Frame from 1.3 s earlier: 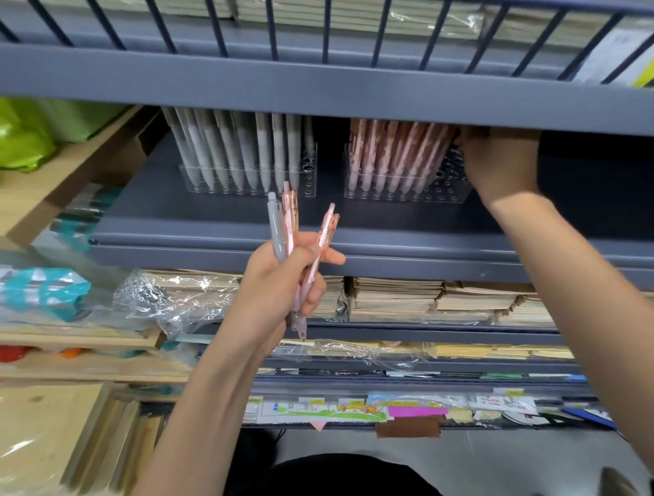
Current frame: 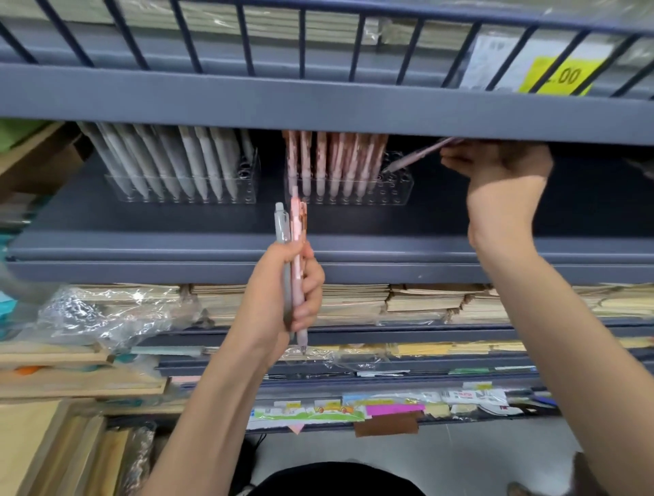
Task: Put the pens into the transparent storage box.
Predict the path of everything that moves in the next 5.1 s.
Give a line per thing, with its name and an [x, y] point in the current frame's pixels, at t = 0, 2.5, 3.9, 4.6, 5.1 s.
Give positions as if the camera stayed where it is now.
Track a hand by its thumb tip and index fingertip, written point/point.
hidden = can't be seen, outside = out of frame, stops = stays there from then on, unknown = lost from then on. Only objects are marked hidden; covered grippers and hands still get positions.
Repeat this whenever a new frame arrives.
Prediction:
pink pen: [297, 251] [337, 246] hidden hidden hidden
grey pen: [283, 245] [313, 246] [331, 240] [272, 217] [263, 148]
left hand: [301, 240]/[311, 258] [330, 249]/[329, 249] [323, 247]/[346, 243] [268, 252]/[257, 238] [230, 266]/[208, 229]
right hand: [477, 144]/[472, 132] [408, 128]/[409, 113] unknown

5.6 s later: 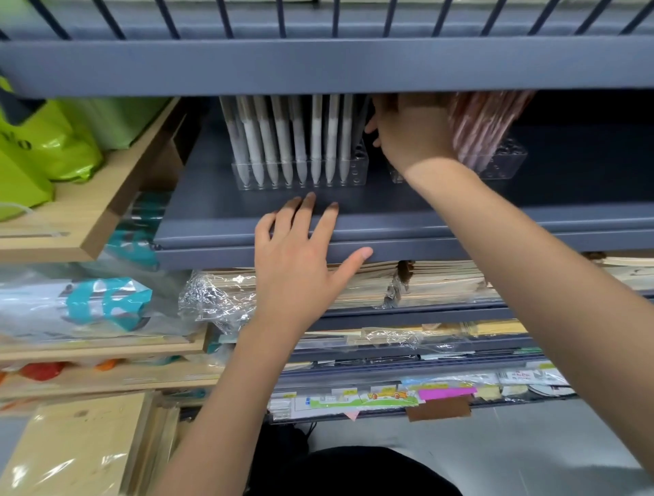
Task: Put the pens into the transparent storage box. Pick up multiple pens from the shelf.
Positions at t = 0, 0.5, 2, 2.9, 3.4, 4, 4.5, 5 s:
left hand: [363, 242]/[327, 208] [364, 242]/[326, 206] [338, 473]/[339, 482] outside outside outside outside outside
right hand: [382, 99]/[374, 118] [367, 100]/[361, 139] outside outside outside outside outside outside

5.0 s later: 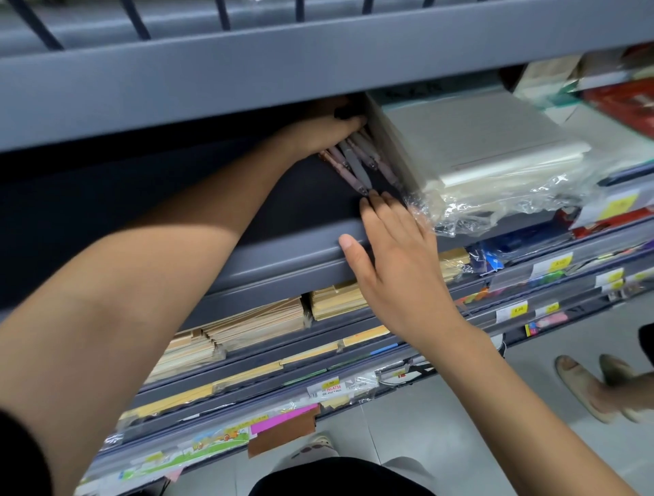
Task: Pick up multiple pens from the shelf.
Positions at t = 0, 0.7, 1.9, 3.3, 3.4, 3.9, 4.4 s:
bunch of pink and grey pens: [352, 162] [340, 171] [318, 175] [319, 176] [318, 174] [308, 175] [299, 181]
pink pen: hidden [378, 161] [362, 155] [364, 148] [363, 146] [368, 160] [382, 167]
left hand: [364, 116]/[362, 112] [339, 131]/[342, 130] [327, 117]/[327, 125] [332, 113]/[314, 125] [333, 118]/[314, 126] [335, 164]/[315, 126] [312, 187]/[292, 197]
right hand: [347, 234]/[361, 206] [353, 231]/[367, 210] [370, 203]/[359, 194] [359, 193]/[352, 191] [373, 200]/[360, 170] [383, 200]/[374, 205] [377, 219]/[370, 215]

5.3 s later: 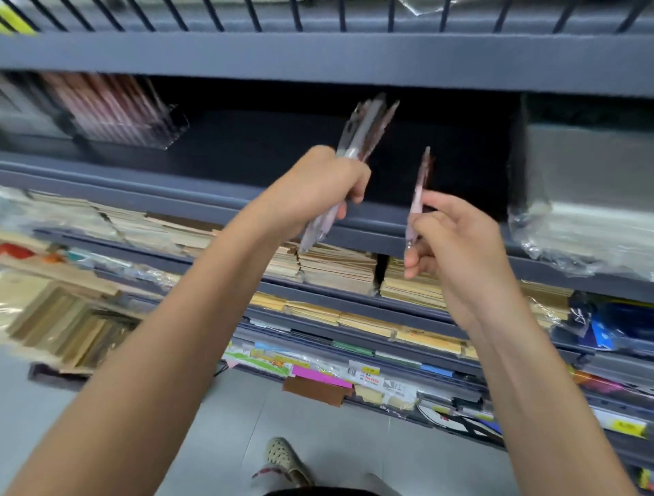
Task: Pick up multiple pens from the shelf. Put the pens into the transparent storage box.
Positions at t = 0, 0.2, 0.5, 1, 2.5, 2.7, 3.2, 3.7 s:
bunch of pink and grey pens: [349, 164] [216, 208] [48, 247] outside [6, 176] [10, 177] [29, 176] [23, 181]
pink pen: [419, 196] [344, 202] [155, 202] [93, 148] hidden hidden hidden hidden
pink pen: hidden [230, 186] [56, 221] [8, 183] [28, 164] [30, 166] [112, 92] [135, 105]
pink pen: hidden hidden hidden outside [16, 154] [21, 154] [39, 153] [40, 157]
grey pen: hidden [207, 199] [26, 241] outside outside [5, 164] [25, 164] [19, 166]
left hand: [359, 196]/[353, 192] [244, 237]/[242, 225] [73, 240]/[66, 242] [11, 203]/[18, 208] [24, 170]/[25, 181] [28, 171]/[33, 181] [43, 164]/[44, 170] [36, 165]/[41, 178]
right hand: [411, 225]/[409, 194] [327, 246]/[322, 236] [145, 229]/[140, 234] [88, 151]/[90, 156] [119, 98]/[131, 111] [26, 143]/[40, 151] [122, 89]/[114, 76] [130, 66]/[137, 70]

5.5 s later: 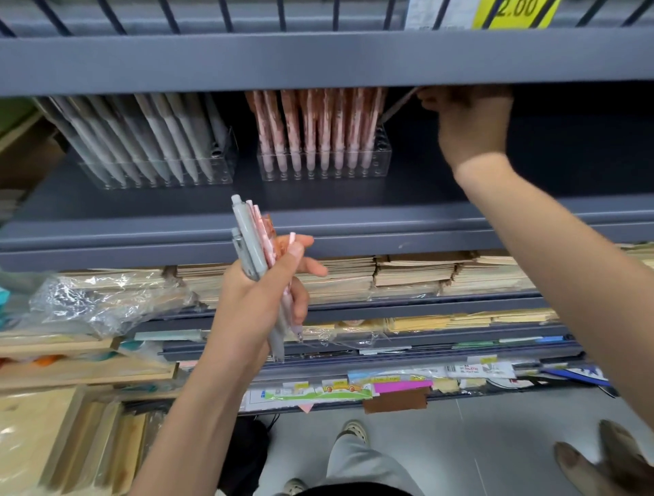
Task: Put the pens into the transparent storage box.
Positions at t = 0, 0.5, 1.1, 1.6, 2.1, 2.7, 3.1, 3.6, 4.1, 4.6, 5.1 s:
bunch of pink and grey pens: [265, 268] [269, 279] [272, 296] [279, 302] [287, 302] [274, 282] [271, 284] [257, 293] [278, 290] [278, 253] [280, 257]
pink pen: [290, 271] [298, 279] [296, 291] [316, 300] [352, 245] [403, 108] hidden hidden hidden hidden hidden
pink pen: hidden hidden hidden hidden hidden hidden [295, 267] [287, 276] [329, 268] [416, 127] [388, 123]
grey pen: [254, 251] [260, 261] [259, 276] [269, 278] [282, 282] [272, 266] [282, 277] [271, 289] [295, 284] [286, 242] [289, 246]
pink pen: hidden hidden hidden hidden hidden hidden [258, 250] [239, 259] [267, 252] [259, 215] [264, 223]
left hand: [298, 241]/[309, 238] [308, 263]/[311, 260] [298, 267]/[308, 271] [310, 276]/[331, 281] [323, 277]/[335, 300] [294, 260]/[302, 277] [289, 263]/[302, 279] [276, 265]/[288, 281] [289, 257]/[310, 271] [279, 218]/[304, 231] [291, 241]/[307, 244]

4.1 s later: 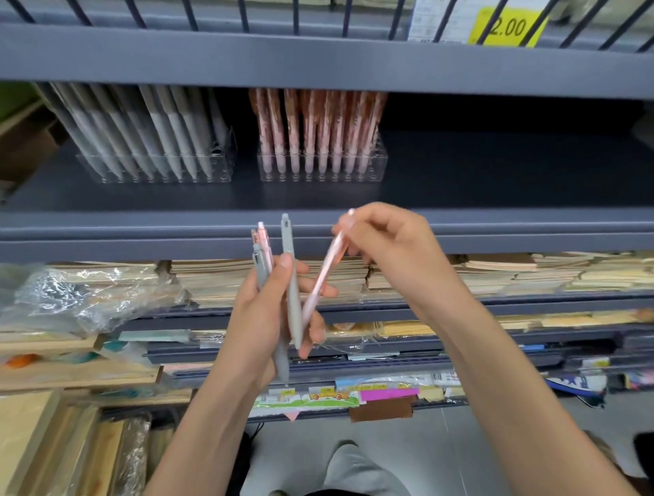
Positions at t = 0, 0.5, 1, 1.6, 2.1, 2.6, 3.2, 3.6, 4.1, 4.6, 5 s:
bunch of pink and grey pens: [275, 286] [277, 250] [278, 254] [271, 241] [237, 240] [131, 276] [70, 309] [91, 314] [135, 303] [214, 302] [262, 276]
pink pen: [327, 266] [412, 135] [386, 131] hidden hidden hidden hidden hidden hidden hidden hidden
grey pen: [291, 281] [284, 240] [286, 245] [292, 226] [286, 212] [226, 122] [211, 131] [216, 130] stops
pink pen: [266, 248] [256, 214] [259, 222] [259, 196] [235, 198] [137, 244] [102, 262] [116, 272] [180, 256] [411, 126] [384, 140]
left hand: [287, 254]/[307, 269] [279, 216]/[302, 230] [289, 240]/[305, 243] [290, 214]/[302, 220] [266, 216]/[275, 228] [146, 247]/[169, 254] [89, 263]/[133, 277] [105, 277]/[126, 269] [157, 260]/[185, 263] [223, 251]/[227, 274] [267, 239]/[284, 234]
right hand: [340, 224]/[334, 236] [457, 119]/[454, 111] [409, 100]/[397, 105] [412, 96]/[412, 92] [301, 156]/[303, 170] [262, 125]/[257, 139] [204, 79]/[220, 75] [207, 85]/[222, 121] [172, 230]/[177, 234] [450, 122]/[452, 97] [405, 110]/[397, 115]

